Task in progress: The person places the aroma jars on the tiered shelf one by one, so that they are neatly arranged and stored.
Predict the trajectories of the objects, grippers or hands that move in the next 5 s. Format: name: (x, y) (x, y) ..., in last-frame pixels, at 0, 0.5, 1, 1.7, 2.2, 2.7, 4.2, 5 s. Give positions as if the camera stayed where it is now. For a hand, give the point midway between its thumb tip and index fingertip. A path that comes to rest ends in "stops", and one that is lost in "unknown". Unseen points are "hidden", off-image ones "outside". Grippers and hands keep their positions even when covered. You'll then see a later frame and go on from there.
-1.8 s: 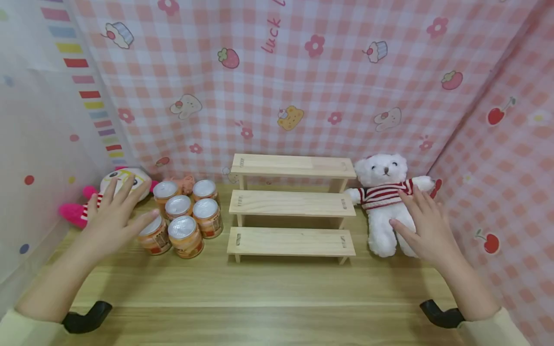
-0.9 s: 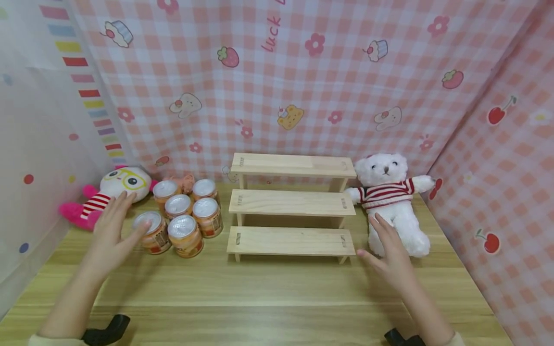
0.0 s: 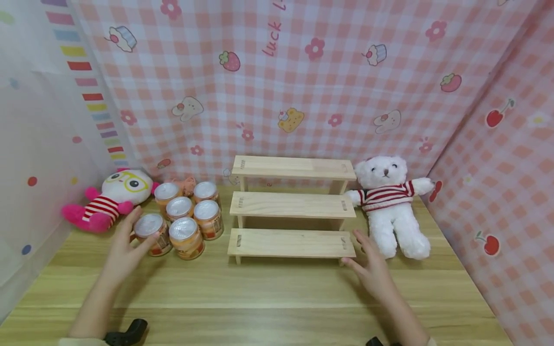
orange aroma jar with silver lid: (153, 235) (153, 235) (153, 235) (149, 231) (145, 219) (149, 207) (250, 183) (296, 162)
left hand: (154, 218) (156, 221) (156, 220) (150, 216) (145, 205) (151, 191) (253, 169) (298, 149)

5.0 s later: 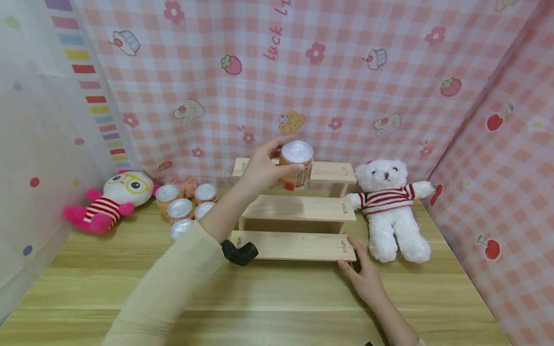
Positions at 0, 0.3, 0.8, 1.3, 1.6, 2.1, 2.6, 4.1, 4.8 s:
orange aroma jar with silver lid: (296, 164) (305, 160) (314, 155) stops
left hand: (299, 152) (308, 146) (315, 140) (315, 139) (314, 139) (309, 138) (296, 145) (207, 213) (183, 226)

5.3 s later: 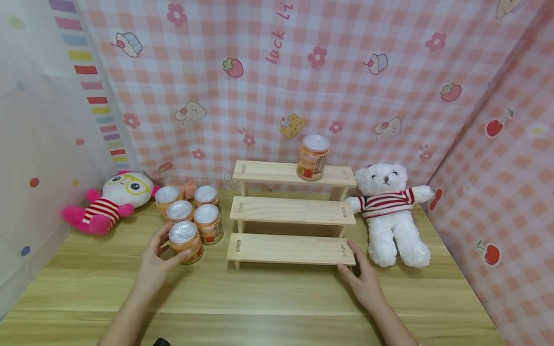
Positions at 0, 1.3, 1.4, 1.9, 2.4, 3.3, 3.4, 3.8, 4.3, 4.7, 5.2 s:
orange aroma jar with silver lid: (186, 242) (184, 243) (182, 242) (182, 228) (201, 210) (248, 177) (251, 173) (265, 162) (276, 156) stops
left hand: (184, 233) (184, 232) (183, 231) (183, 217) (202, 196) (248, 166) (252, 162) (267, 151) (277, 144) (275, 144) (272, 144)

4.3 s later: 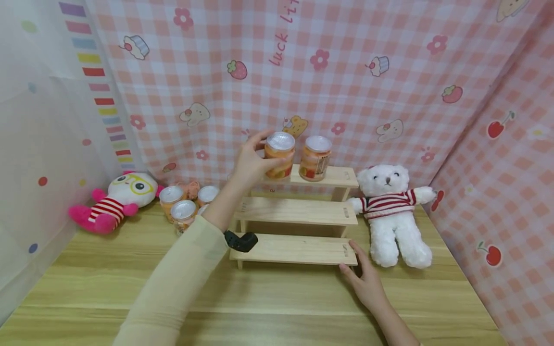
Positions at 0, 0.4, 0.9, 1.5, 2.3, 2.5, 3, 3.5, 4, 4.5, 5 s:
left hand: (280, 145) (278, 144) (275, 145) (254, 165) (209, 192) (195, 195) (183, 205) (187, 211) (187, 212) (187, 212) (182, 206)

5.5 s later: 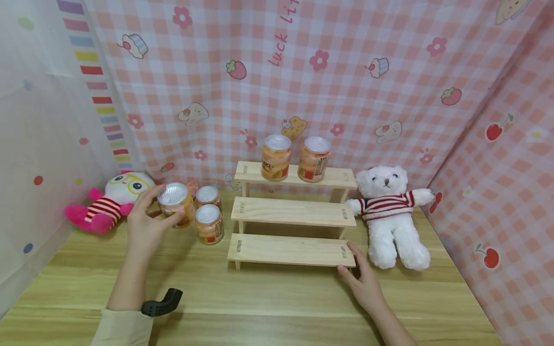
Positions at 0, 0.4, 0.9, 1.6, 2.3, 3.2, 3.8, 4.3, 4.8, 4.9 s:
orange aroma jar with silver lid: (177, 206) (196, 199) (230, 198) (284, 202) (313, 199) stops
left hand: (178, 197) (197, 191) (230, 188) (284, 191) (312, 190) (314, 190) (306, 190) (276, 195) (235, 195) (226, 195)

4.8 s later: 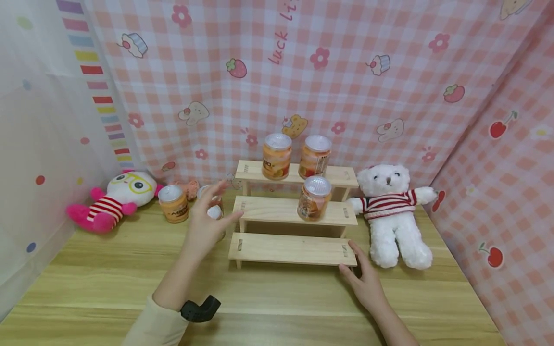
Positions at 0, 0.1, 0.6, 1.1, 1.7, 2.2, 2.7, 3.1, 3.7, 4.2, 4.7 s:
orange aroma jar with silver lid: (174, 204) (174, 204) (174, 204) (174, 204) (174, 204) (173, 204) (173, 206) (171, 204) (173, 200) (197, 197) (231, 199)
left hand: (235, 194) (227, 195) (192, 197) (178, 197) (175, 195) (176, 196) (176, 198) (173, 197) (176, 192) (199, 190) (232, 192)

